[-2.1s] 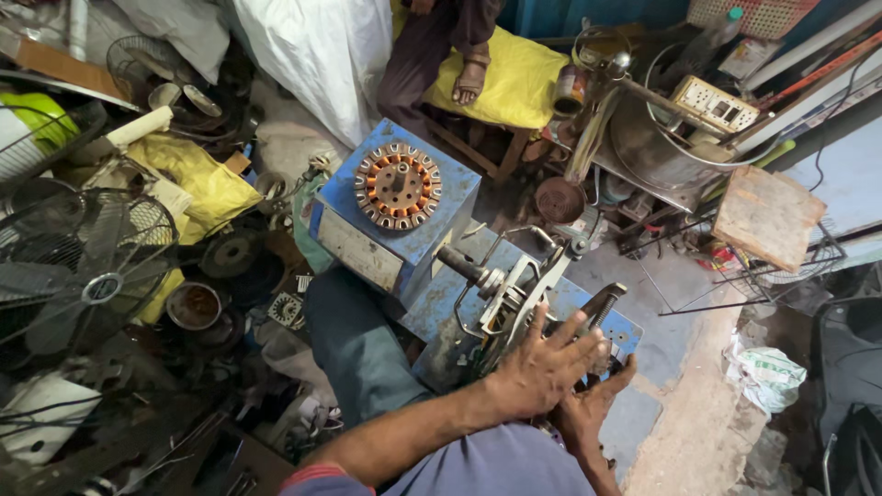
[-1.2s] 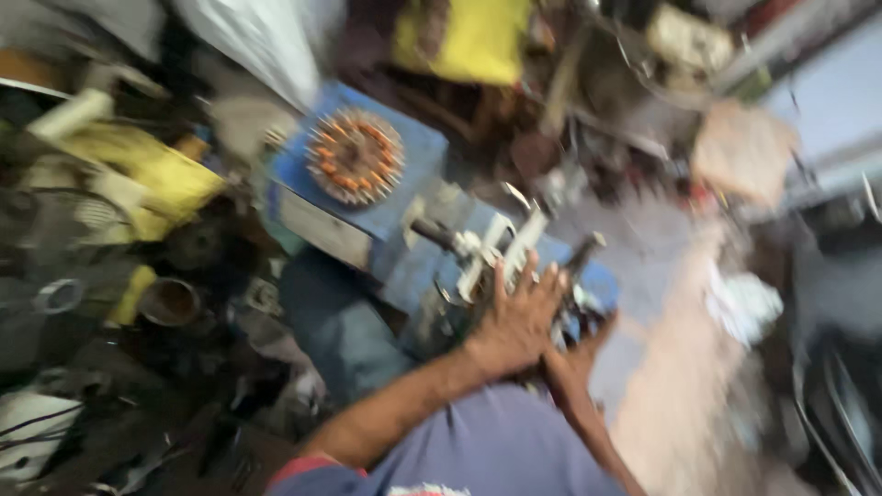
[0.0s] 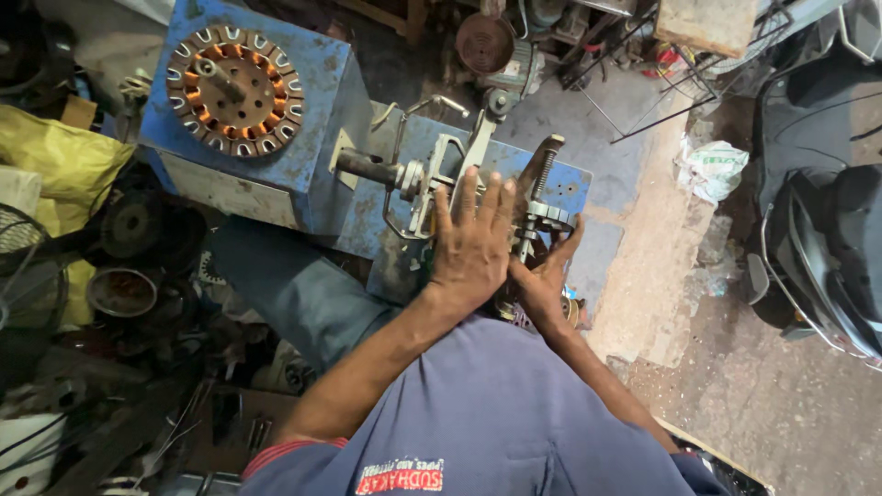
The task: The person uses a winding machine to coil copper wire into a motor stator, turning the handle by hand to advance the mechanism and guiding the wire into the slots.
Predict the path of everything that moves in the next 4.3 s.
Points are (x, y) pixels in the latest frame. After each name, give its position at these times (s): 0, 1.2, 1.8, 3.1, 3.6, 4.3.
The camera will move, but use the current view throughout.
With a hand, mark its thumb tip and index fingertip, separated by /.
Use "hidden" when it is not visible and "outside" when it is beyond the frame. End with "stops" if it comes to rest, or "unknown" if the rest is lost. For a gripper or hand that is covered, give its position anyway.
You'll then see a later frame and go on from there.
left hand: (506, 235)/(506, 182) (506, 243)/(512, 189) (502, 254)/(524, 201) (488, 259)/(512, 198) (502, 264)/(530, 210) (489, 256)/(507, 197)
right hand: (507, 256)/(582, 212) (502, 259)/(579, 211) (496, 256)/(577, 219) (504, 261)/(590, 231) (501, 262)/(573, 226) (502, 264)/(584, 230)

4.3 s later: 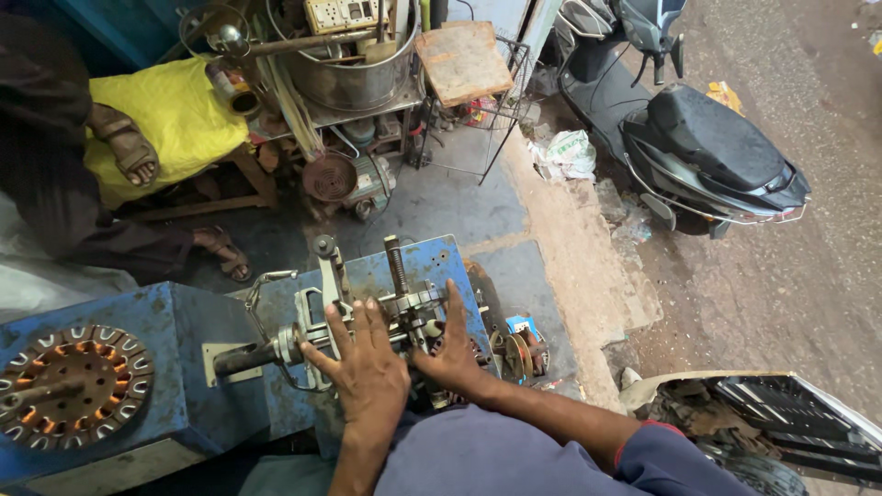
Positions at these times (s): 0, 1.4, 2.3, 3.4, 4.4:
left hand: (395, 352)/(373, 300) (403, 358)/(376, 305) (411, 362)/(390, 306) (400, 357)/(371, 309) (392, 355)/(366, 298)
right hand: (415, 349)/(453, 280) (415, 352)/(446, 286) (413, 360)/(442, 287) (412, 357)/(438, 293) (398, 350)/(431, 286)

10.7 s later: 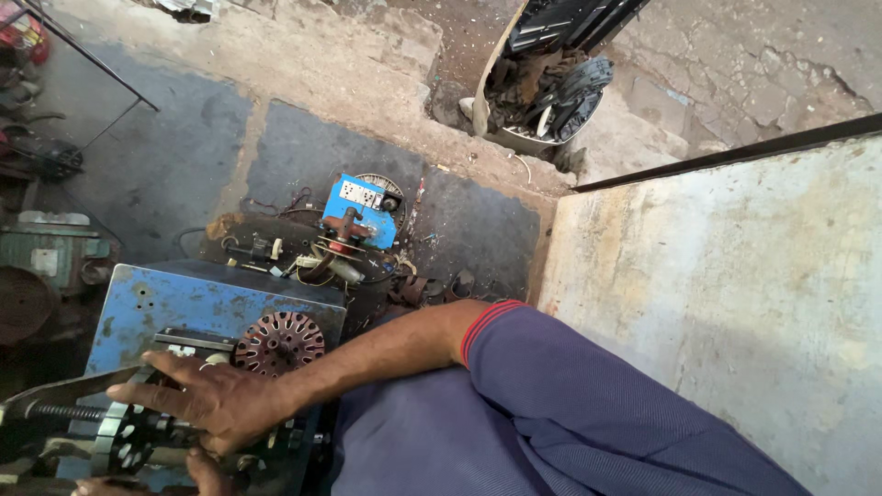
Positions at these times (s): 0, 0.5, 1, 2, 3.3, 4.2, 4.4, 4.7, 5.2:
notched metal handwheel of the winding machine: (119, 417) (109, 431) (169, 415) (120, 456) (128, 455) (115, 478) (122, 462) (129, 450) (136, 443)
right hand: (195, 449)/(114, 392) (188, 456)/(112, 400) (232, 435)/(175, 373) (207, 443)/(125, 402) (205, 454)/(122, 402) (203, 455)/(117, 393) (201, 472)/(115, 401) (206, 460)/(123, 385) (216, 444)/(128, 387)

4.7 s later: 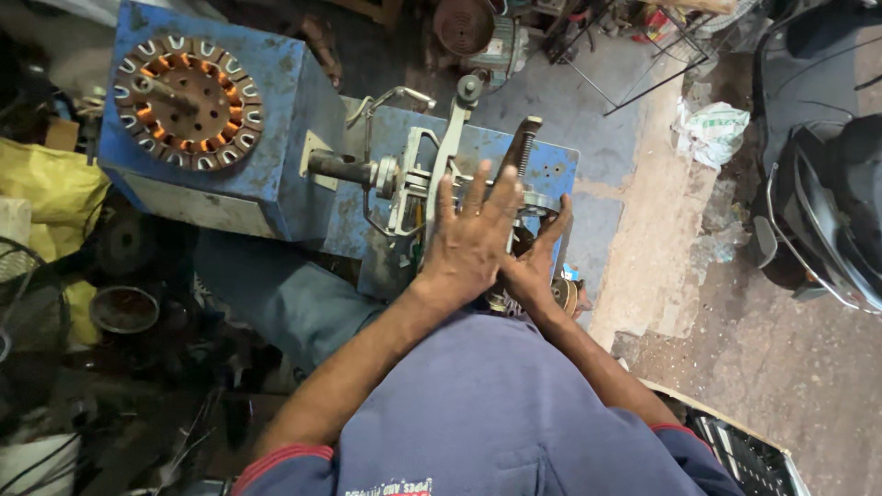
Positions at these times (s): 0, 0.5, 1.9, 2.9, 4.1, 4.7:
left hand: (495, 241)/(516, 184) (514, 226)/(533, 185) (497, 225)/(512, 178) (496, 219)/(503, 174) (500, 222)/(517, 175) (503, 230)/(513, 181)

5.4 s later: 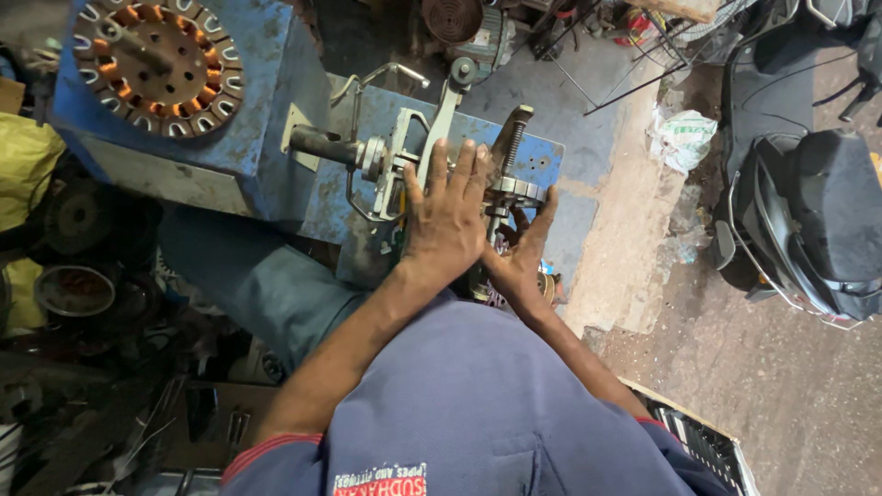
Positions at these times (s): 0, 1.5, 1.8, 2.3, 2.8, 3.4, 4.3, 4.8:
left hand: (477, 208)/(480, 150) (471, 215)/(475, 167) (470, 216)/(475, 166) (476, 222)/(487, 164) (482, 224)/(499, 175) (469, 232)/(497, 174) (477, 239)/(498, 176) (470, 231)/(481, 163)

